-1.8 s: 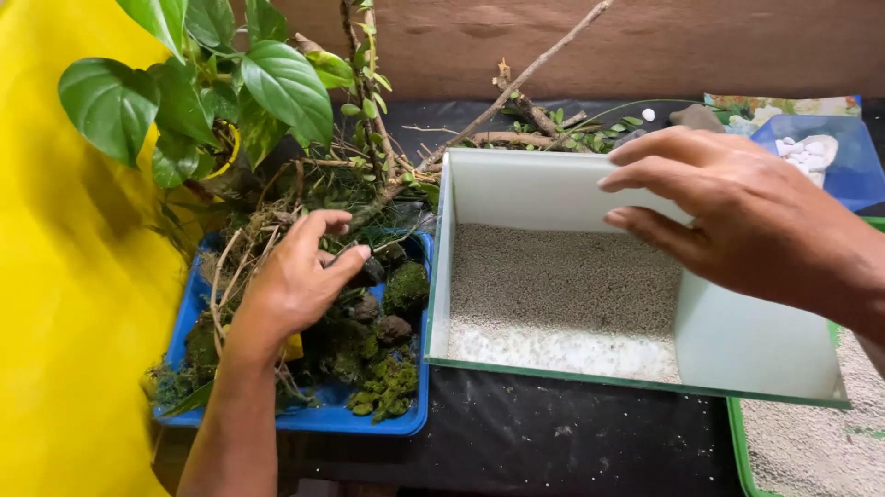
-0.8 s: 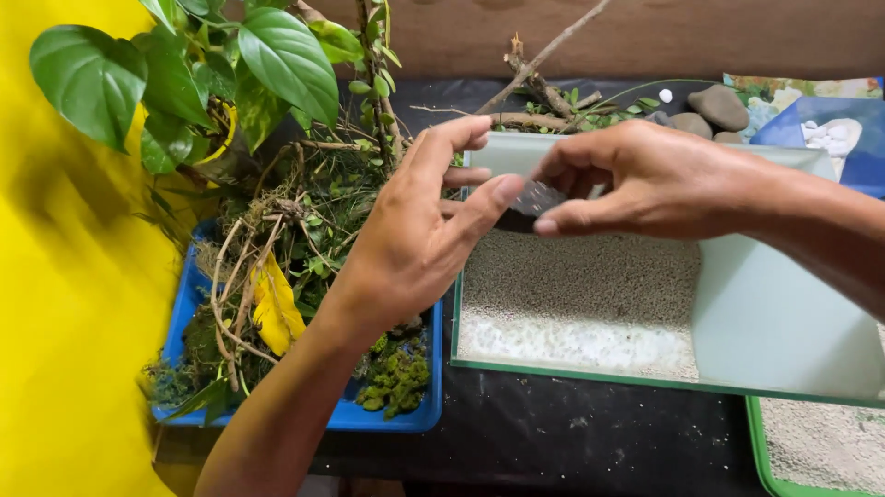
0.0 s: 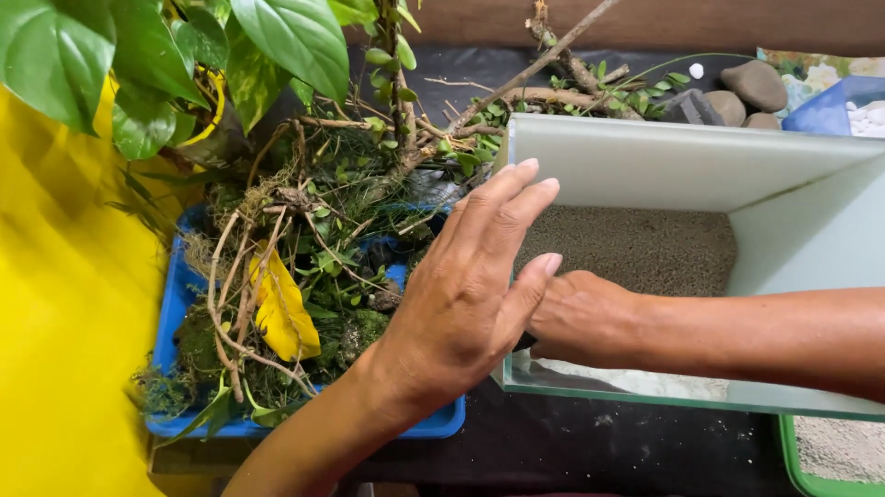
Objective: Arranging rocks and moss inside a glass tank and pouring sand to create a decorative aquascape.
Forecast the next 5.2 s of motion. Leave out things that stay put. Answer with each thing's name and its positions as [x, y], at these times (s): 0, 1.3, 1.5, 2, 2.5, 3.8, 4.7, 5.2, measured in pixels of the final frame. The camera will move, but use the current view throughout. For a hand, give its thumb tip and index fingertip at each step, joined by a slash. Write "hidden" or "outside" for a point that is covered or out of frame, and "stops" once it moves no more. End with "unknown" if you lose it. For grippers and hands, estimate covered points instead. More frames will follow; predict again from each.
small cylindrical charcoal piece: [526, 338] hidden hidden [509, 300] stops
broad angular charcoal chunk: hidden hidden hidden hidden hidden [373, 258] [376, 240] [398, 214]
left hand: [550, 259]/[551, 187] [548, 261]/[551, 194] [549, 262]/[551, 195] [369, 224]/[357, 212] [333, 259]/[323, 278] [338, 288]/[357, 261] [382, 259]/[367, 204] [372, 184]/[372, 200]
right hand: [542, 327]/[519, 315] [520, 291]/[519, 291] [526, 284]/[529, 285] [553, 259]/[577, 252] [602, 270]/[623, 258] [621, 292]/[620, 268] [606, 269]/[603, 261] [483, 226]/[495, 180]

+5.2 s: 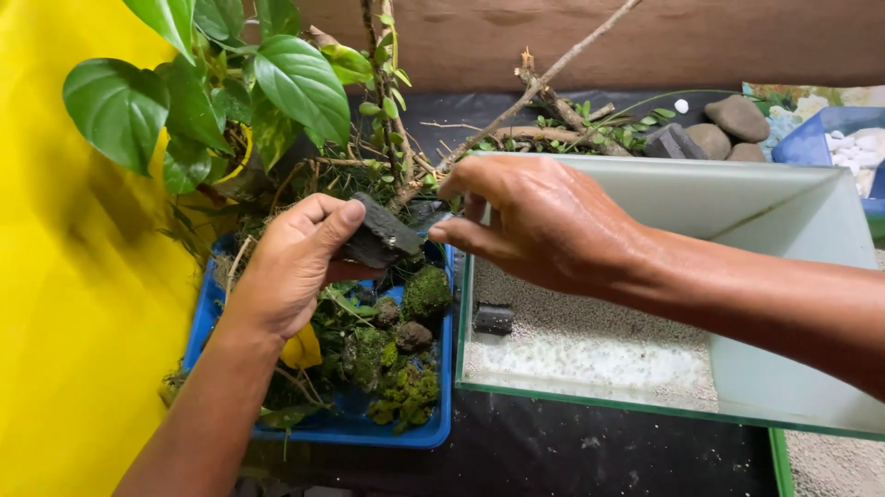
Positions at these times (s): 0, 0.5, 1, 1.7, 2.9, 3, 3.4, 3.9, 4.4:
broad angular charcoal chunk: [379, 232] [396, 209] [538, 193] [541, 342] [528, 324] [527, 319] [527, 319] [523, 321] hidden
left hand: [355, 207]/[359, 220] [370, 195]/[375, 206] [390, 185]/[406, 191] [360, 278]/[368, 270] [381, 281]/[380, 268] stops
right hand: [439, 240]/[453, 202] [422, 220]/[439, 183] [540, 234]/[558, 168] [559, 367]/[560, 325] [553, 336]/[559, 317] [551, 331]/[560, 312] [547, 335]/[553, 305] [530, 336]/[541, 306] [511, 319]/[514, 307]

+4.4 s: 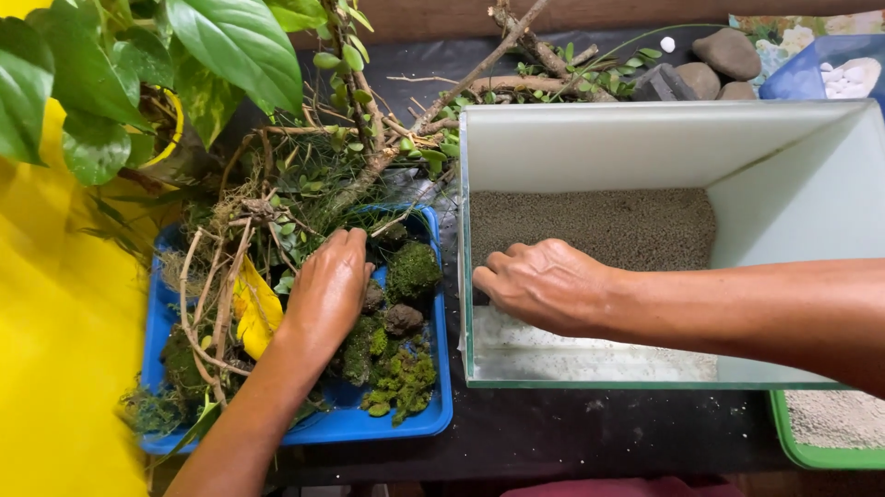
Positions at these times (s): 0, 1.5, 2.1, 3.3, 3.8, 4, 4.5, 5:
small speckled charcoal lump: hidden [354, 242] [401, 234] [604, 310] [603, 308] [602, 307] [603, 302] [597, 300]
left hand: [364, 269]/[362, 258] [353, 234]/[358, 228] [381, 227]/[388, 220] [337, 264]/[340, 276] [323, 259]/[324, 269] [327, 257]/[330, 265] [340, 276]/[335, 271] [348, 269]/[331, 267]
right hand: [507, 297]/[509, 283] [528, 234]/[545, 228] [413, 273]/[403, 206] [620, 311]/[610, 304] [621, 302]/[605, 299] [617, 300]/[603, 298] [615, 296]/[608, 288] [611, 300]/[627, 298]

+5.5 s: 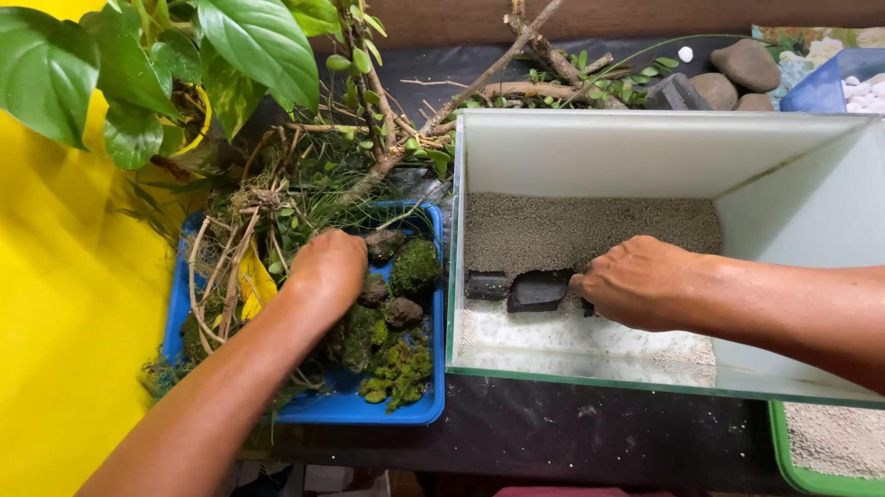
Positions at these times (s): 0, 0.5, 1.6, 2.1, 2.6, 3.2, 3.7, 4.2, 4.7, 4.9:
small speckled charcoal lump: [588, 304] [588, 303] [573, 292] [575, 288] [595, 304] stops
small black charcoal wedge: hidden hidden hidden hidden [358, 237] [542, 220] hidden hidden hidden [619, 301]
left hand: [344, 274]/[342, 279] [355, 272]/[338, 271] [370, 270]/[346, 227] [363, 265]/[350, 225] [345, 257]/[352, 223] [551, 239]/[561, 214] [636, 313]/[650, 299] [625, 287]/[620, 295] [630, 286]/[613, 291] [621, 276]/[625, 280]
right hand: [601, 291]/[599, 282] [606, 299]/[597, 282] [593, 283]/[600, 279] [592, 282]/[607, 283] [590, 262]/[616, 264] [699, 221]/[683, 190] [790, 161]/[818, 154] [812, 171]/[829, 166] outside outside

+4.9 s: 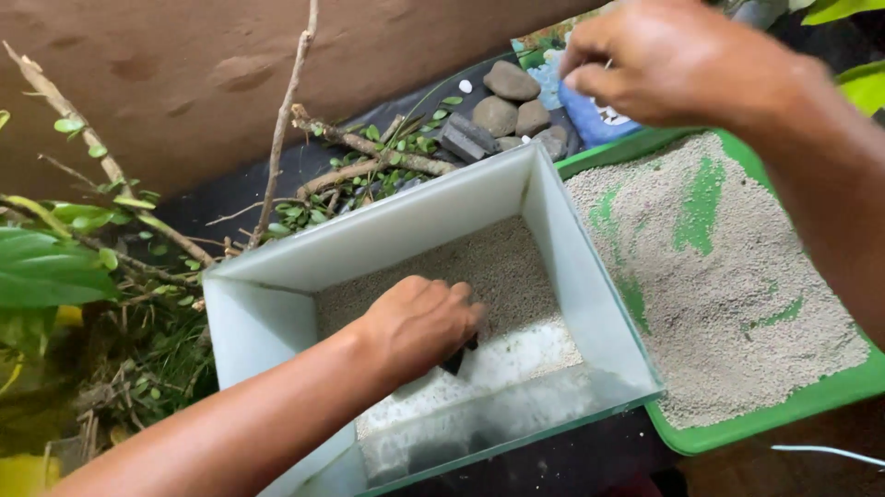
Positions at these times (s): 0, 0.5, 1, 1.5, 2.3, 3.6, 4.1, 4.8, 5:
large grey-black charcoal block: [466, 139] [466, 139] [454, 151] [489, 78] [489, 299] [543, 316] [541, 313] [521, 316] [521, 316]
left hand: [454, 322]/[463, 322] [283, 445]/[277, 401] [290, 484]/[292, 431] [272, 385]/[267, 351] [424, 299]/[439, 286] [507, 316]/[516, 308] [509, 321]/[506, 335] [449, 359]/[460, 344] [440, 371]/[445, 364]
right hand: [576, 78]/[564, 87] [457, 173]/[441, 131] [461, 167]/[449, 138] [486, 97]/[465, 27] [479, 301]/[375, 198] [462, 302]/[411, 263] [462, 308]/[422, 269] [476, 304]/[425, 263] [474, 306]/[425, 266]

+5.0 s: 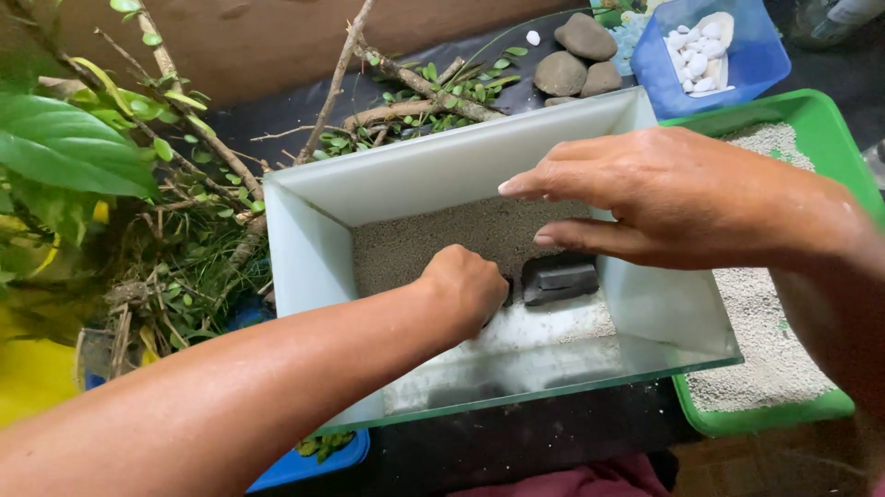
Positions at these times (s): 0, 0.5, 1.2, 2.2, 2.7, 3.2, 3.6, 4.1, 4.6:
oblong moss-covered rock: hidden hidden [275, 399] [275, 399] [275, 399] [275, 399] [272, 399] [229, 422] [163, 429]
left hand: [471, 319]/[475, 314] [474, 295]/[479, 309] [234, 394]/[251, 368] [257, 347]/[266, 353] [278, 435]/[258, 363] [279, 431]/[262, 347] [279, 433]/[256, 366] [257, 466]/[204, 392] [217, 462]/[131, 372]
right hand: [552, 241]/[503, 196] [546, 240]/[501, 194] [502, 276]/[460, 233] [493, 300]/[456, 254] [501, 304]/[467, 259] [515, 300]/[491, 258] [520, 293]/[496, 256] [522, 269]/[490, 264] [506, 323]/[477, 295]

